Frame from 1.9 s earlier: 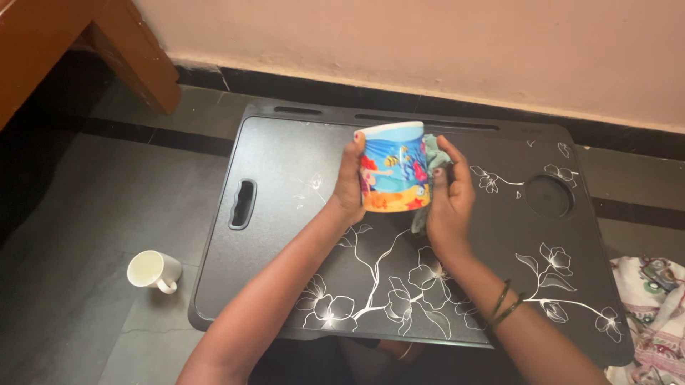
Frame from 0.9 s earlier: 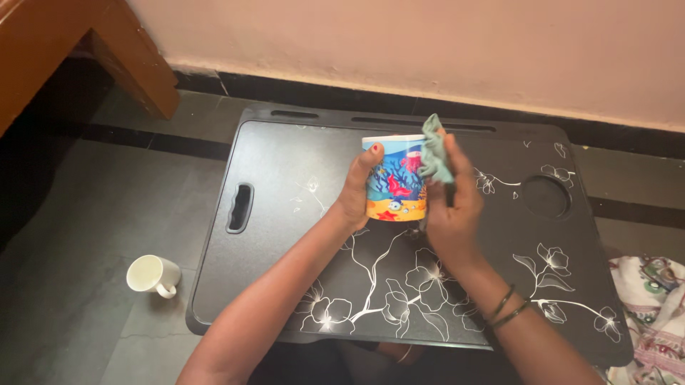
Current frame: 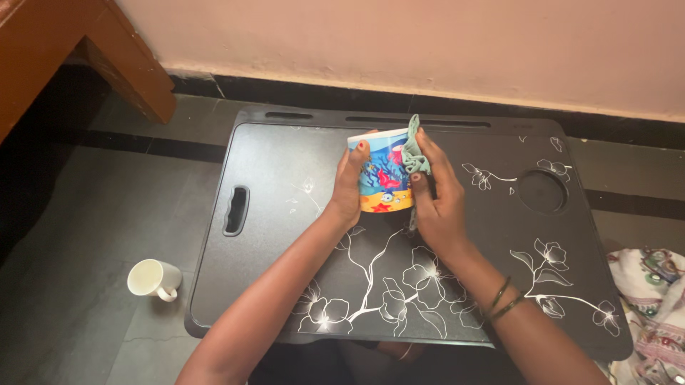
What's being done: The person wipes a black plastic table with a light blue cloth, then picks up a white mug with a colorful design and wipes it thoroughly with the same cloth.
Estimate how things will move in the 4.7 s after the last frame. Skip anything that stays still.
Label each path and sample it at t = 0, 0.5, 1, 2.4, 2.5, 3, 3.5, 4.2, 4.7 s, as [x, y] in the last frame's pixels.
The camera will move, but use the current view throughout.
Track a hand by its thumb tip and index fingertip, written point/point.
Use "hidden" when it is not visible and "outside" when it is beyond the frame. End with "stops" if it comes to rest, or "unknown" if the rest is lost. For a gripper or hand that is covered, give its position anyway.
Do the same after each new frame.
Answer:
colorful ocean print mug: [382, 171] [380, 166] [345, 142] [367, 150] [367, 150] [371, 151] [376, 149] [373, 145] [378, 144]
light blue cloth: [414, 153] [406, 165] [400, 163] [405, 166] [396, 168] [388, 181] [356, 195] [361, 191] [366, 183]
left hand: [360, 144]/[377, 136] [371, 143]/[380, 140] [304, 123]/[344, 119] [331, 130]/[371, 131] [332, 131]/[373, 133] [330, 129]/[376, 132] [339, 125]/[381, 136] [340, 122]/[384, 133] [347, 121]/[389, 132]
right hand: [416, 171]/[419, 135] [405, 192]/[383, 162] [422, 192]/[401, 162] [405, 185]/[414, 165] [393, 191]/[396, 168] [387, 208]/[387, 187] [365, 221]/[349, 199] [371, 215]/[358, 199] [369, 210]/[355, 194]

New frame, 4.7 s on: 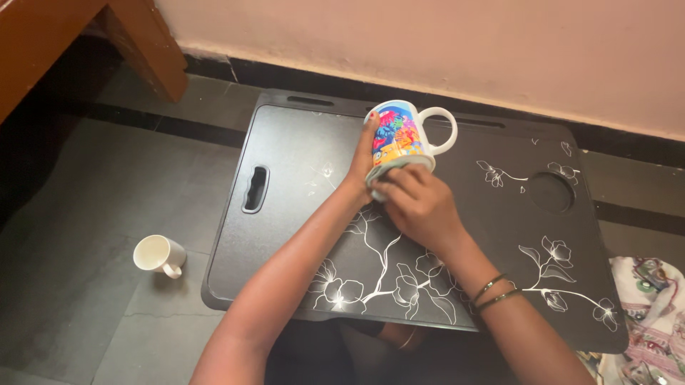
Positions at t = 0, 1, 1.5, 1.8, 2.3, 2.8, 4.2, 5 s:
colorful ocean print mug: [399, 137] [398, 140] [398, 140] [399, 143] [412, 158] [411, 168] [440, 159] [412, 153]
light blue cloth: [390, 172] [416, 162] [414, 162] [396, 179] [471, 144] [466, 158] [496, 131] [460, 140]
left hand: [371, 113]/[409, 127] [371, 113]/[408, 121] [372, 114]/[409, 123] [373, 118]/[409, 130] [393, 137]/[419, 143] [400, 143]/[419, 150] [424, 142]/[434, 154] [388, 121]/[403, 133]
right hand: [389, 199]/[379, 182] [411, 183]/[410, 163] [410, 183]/[409, 163] [400, 200]/[394, 180] [468, 148]/[482, 122] [465, 149]/[462, 127] [491, 144]/[497, 126] [459, 157]/[464, 126]

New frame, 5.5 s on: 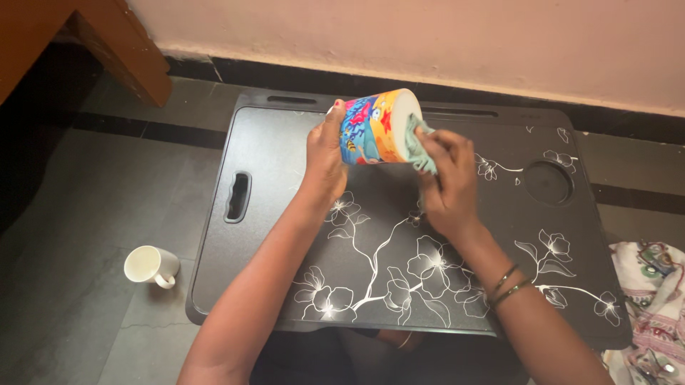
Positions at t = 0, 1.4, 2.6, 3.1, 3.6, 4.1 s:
colorful ocean print mug: [377, 129] [377, 132] [389, 149] [392, 156] stops
light blue cloth: [418, 145] [414, 150] [415, 159] [416, 157] [416, 159] [416, 152]
left hand: [336, 104]/[359, 110] [337, 108]/[360, 112] [358, 119]/[376, 131] [363, 124]/[382, 136] stops
right hand: [420, 164]/[420, 133] [422, 171]/[415, 135] [413, 180]/[415, 152] [422, 181]/[414, 152] [420, 181]/[411, 149] [423, 174]/[414, 142]

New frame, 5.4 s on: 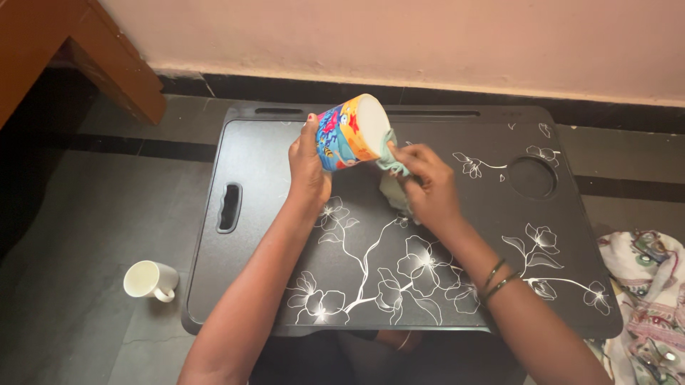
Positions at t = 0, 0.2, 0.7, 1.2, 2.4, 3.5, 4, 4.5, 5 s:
colorful ocean print mug: [351, 134] [358, 139] [383, 167] [358, 142] [373, 155] [375, 161] [357, 131] [373, 151] [346, 130]
light blue cloth: [393, 168] [406, 152] [422, 141] [393, 192] [423, 176] [424, 164] [396, 211] [421, 171] [387, 163]
left hand: [309, 117]/[328, 121] [319, 119]/[340, 123] [361, 136]/[375, 149] [317, 115]/[342, 118] [344, 123]/[360, 132] [352, 132]/[364, 143] [313, 117]/[336, 117] [353, 130]/[365, 138] [299, 113]/[323, 115]
right hand: [398, 175]/[388, 144] [414, 165]/[404, 135] [431, 156]/[423, 129] [397, 169]/[401, 162] [419, 153]/[426, 145] [417, 152]/[420, 136] [384, 181]/[385, 171] [420, 155]/[426, 136] [388, 183]/[380, 164]

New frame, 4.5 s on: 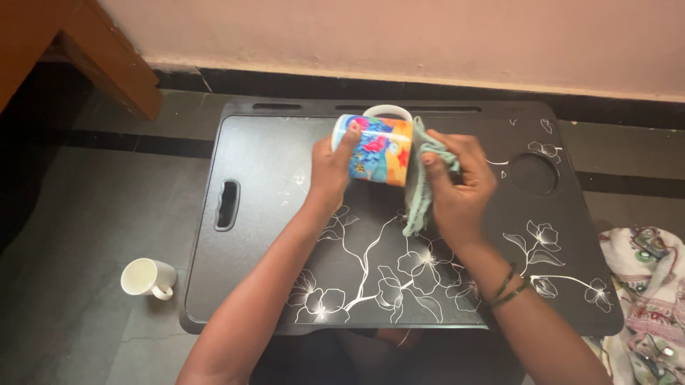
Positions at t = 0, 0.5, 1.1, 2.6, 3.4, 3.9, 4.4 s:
colorful ocean print mug: [375, 150] [347, 129] [363, 136] [367, 153] [366, 156] [368, 155] [387, 160]
light blue cloth: [424, 171] [390, 162] [392, 170] [405, 168] [401, 162] [413, 152] [439, 160]
left hand: [354, 129]/[367, 136] [300, 111]/[324, 113] [322, 113]/[345, 119] [340, 128]/[354, 136] [340, 131]/[354, 139] [347, 131]/[360, 141] [409, 186]/[393, 174]
right hand: [424, 155]/[429, 136] [390, 183]/[383, 164] [391, 187]/[386, 167] [402, 170]/[401, 152] [405, 169]/[400, 158] [416, 157]/[414, 149] [441, 138]/[442, 130]

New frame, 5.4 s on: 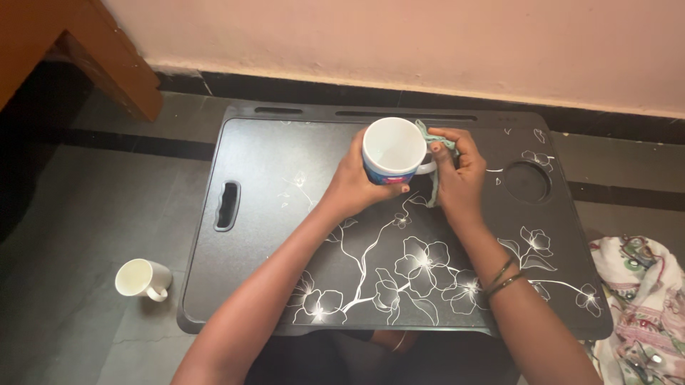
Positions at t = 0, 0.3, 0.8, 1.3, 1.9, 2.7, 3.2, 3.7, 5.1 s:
colorful ocean print mug: [394, 153] [380, 142] [364, 144] [364, 144] [378, 162] [355, 142] [349, 135] [379, 164] [380, 162]
light blue cloth: [437, 155] [428, 151] [417, 165] [414, 162] [434, 151] [408, 149] [396, 161] [430, 144] [428, 151]
left hand: [407, 191]/[377, 126] [396, 176]/[365, 120] [380, 168]/[351, 122] [365, 147]/[361, 128] [380, 162]/[377, 140] [335, 134]/[359, 127] [324, 128]/[350, 120] [376, 158]/[377, 147] [378, 155]/[377, 145]
right hand: [433, 142]/[429, 134] [425, 142]/[425, 121] [412, 157]/[413, 133] [410, 157]/[416, 132] [423, 141]/[426, 125] [403, 161]/[406, 129] [396, 168]/[392, 144] [427, 144]/[431, 122] [425, 144]/[425, 129]

